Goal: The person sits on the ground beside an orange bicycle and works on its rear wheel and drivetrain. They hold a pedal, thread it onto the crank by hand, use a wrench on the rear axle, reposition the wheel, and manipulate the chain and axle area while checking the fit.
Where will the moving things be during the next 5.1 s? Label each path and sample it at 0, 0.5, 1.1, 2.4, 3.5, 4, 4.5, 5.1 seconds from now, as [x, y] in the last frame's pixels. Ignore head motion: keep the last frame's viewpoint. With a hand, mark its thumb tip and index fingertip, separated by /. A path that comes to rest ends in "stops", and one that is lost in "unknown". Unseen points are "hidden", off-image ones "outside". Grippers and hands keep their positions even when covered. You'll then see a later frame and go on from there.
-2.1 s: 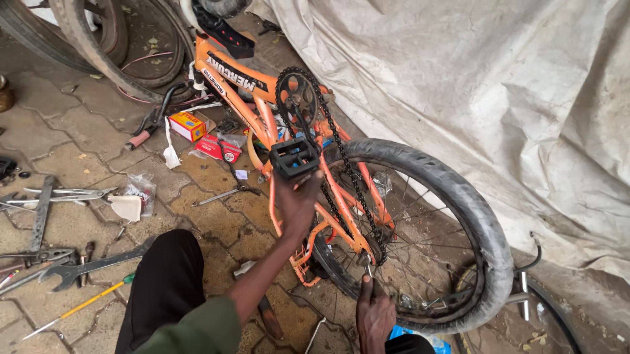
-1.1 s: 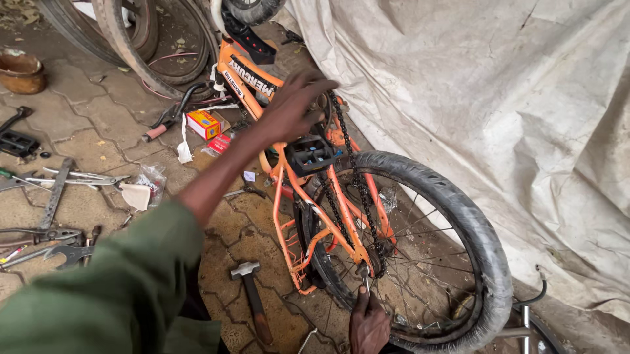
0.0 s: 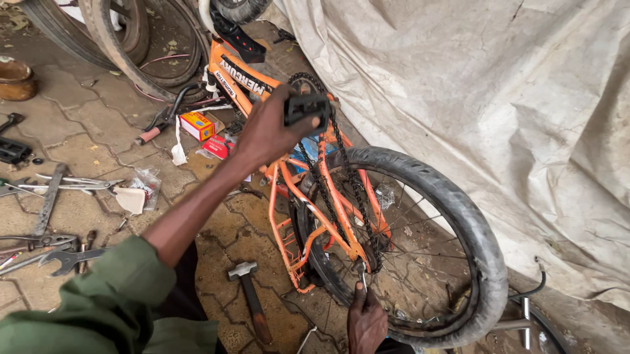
black bicycle pedal: [306, 112] [280, 57] [247, 53] [305, 121] [283, 166] [301, 112] [291, 71] [309, 134]
left hand: [316, 123]/[296, 97] [289, 56]/[279, 52] [255, 50]/[243, 48] [311, 118]/[297, 105] [290, 171]/[280, 156] [312, 113]/[298, 104] [301, 66]/[285, 55] [313, 136]/[306, 121]

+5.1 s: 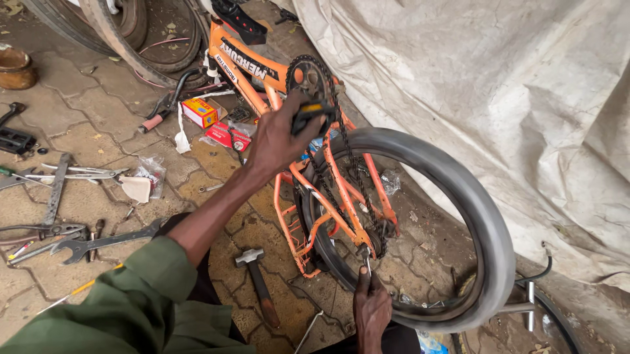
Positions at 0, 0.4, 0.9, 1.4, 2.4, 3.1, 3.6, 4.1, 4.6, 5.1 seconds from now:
black bicycle pedal: [312, 117] [310, 134] [310, 134] [310, 136] [262, 31] [261, 33] [270, 32] stops
small silver wrench: [367, 263] [352, 293] [413, 115] [352, 133] [384, 122] [357, 88] [348, 57] [359, 35] [348, 58] [369, 30]
left hand: [316, 120]/[308, 104] [316, 137]/[305, 126] [317, 137]/[305, 124] [320, 137]/[308, 120] [275, 20]/[252, 15] [270, 28]/[251, 24] [279, 28]/[258, 17] [282, 28]/[262, 16] [282, 31]/[260, 17] [282, 34]/[266, 11]
right hand: [366, 269]/[369, 273] [356, 298]/[360, 300] [383, 130]/[385, 122] [354, 135]/[356, 127] [370, 155]/[368, 127] [337, 110]/[347, 103] [336, 86]/[337, 76] [350, 60]/[349, 44] [369, 70]/[353, 56] [367, 43]/[359, 42]

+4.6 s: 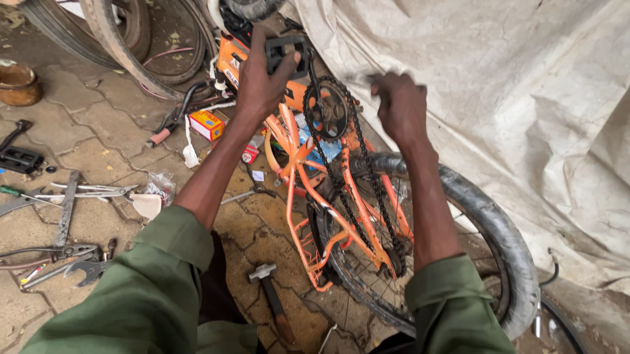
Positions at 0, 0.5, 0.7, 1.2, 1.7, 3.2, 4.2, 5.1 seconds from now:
black bicycle pedal: [285, 57] [289, 58] [293, 58] [302, 65] [311, 70] [331, 98] [328, 90] [257, 77]
small silver wrench: [362, 79] [383, 51] [364, 67] [352, 94] [378, 79] [426, 146] [354, 131] [364, 206]
left hand: [297, 54]/[276, 40] [299, 59]/[282, 37] [302, 57]/[286, 38] [312, 62]/[298, 38] [321, 69]/[307, 52] [340, 103]/[324, 84] [337, 91]/[320, 69] [264, 76]/[250, 68]
right hand: [384, 91]/[367, 77] [381, 63]/[373, 62] [371, 74]/[362, 72] [360, 91]/[356, 87] [382, 91]/[373, 90] [387, 157]/[378, 159] [330, 149]/[339, 151] [349, 214]/[343, 210]

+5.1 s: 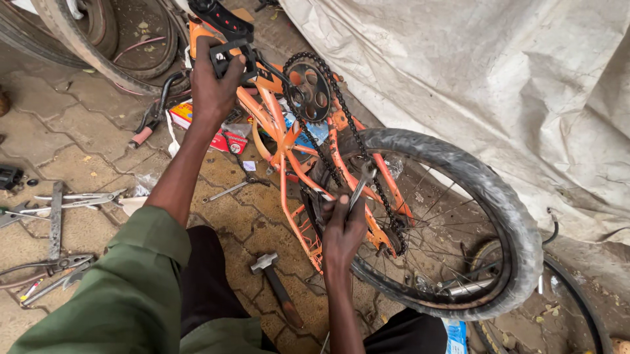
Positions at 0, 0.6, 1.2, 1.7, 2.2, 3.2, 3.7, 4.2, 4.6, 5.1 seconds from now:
black bicycle pedal: [232, 59] hidden hidden [229, 58] [231, 44] [302, 73] [309, 130] [293, 162] [280, 163] [280, 163]
small silver wrench: [360, 185] [391, 274] [377, 261] [363, 246] [368, 250] [372, 250] [373, 256] [373, 254] [374, 254] [377, 249]
left hand: [241, 57]/[224, 49] [239, 82]/[200, 71] [308, 129]/[308, 143] [206, 26]/[184, 41] [239, 34]/[228, 24] [308, 57]/[293, 42] [283, 147]/[305, 134] [316, 167]/[311, 153] [347, 159]/[323, 142] [340, 122]/[327, 122]
right hand: [345, 195]/[339, 191] [388, 288]/[384, 292] [373, 269]/[370, 273] [360, 249]/[352, 247] [364, 252]/[355, 255] [368, 254]/[363, 259] [370, 269]/[366, 270] [373, 266]/[367, 261] stops

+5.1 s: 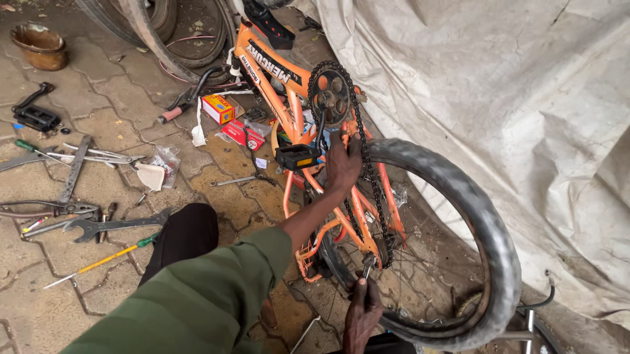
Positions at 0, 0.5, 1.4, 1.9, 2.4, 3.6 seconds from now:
small silver wrench: [367, 267] [367, 266] [389, 283] [378, 259] [426, 277] hidden
bicycle wheel with grey wrapped tyre: [411, 244] [413, 242] [414, 230] [413, 231] [413, 246] [425, 262]
left hand: [357, 135]/[345, 134] [356, 134]/[348, 144] [348, 137]/[340, 137] [350, 136]/[342, 140] [351, 145]/[342, 151] [368, 142]/[356, 153]
right hand: [362, 280]/[358, 274] [363, 277]/[357, 272] [395, 298]/[397, 286] [384, 251]/[394, 244] [415, 267]/[424, 269] unknown

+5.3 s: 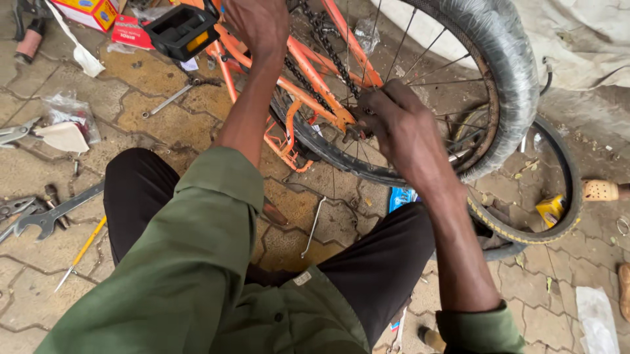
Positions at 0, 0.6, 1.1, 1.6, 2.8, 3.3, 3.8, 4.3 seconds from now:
small silver wrench: [358, 128] [369, 146] [336, 144] [366, 136] [344, 144] [367, 154] [362, 131] [360, 135]
left hand: outside outside/[250, 1] outside outside outside outside outside outside
right hand: [368, 119]/[369, 103] [381, 163]/[387, 167] [328, 157]/[313, 170] [385, 141]/[388, 144] [342, 154]/[334, 158] [377, 173]/[379, 170] [383, 121]/[388, 125] [369, 136]/[397, 151]

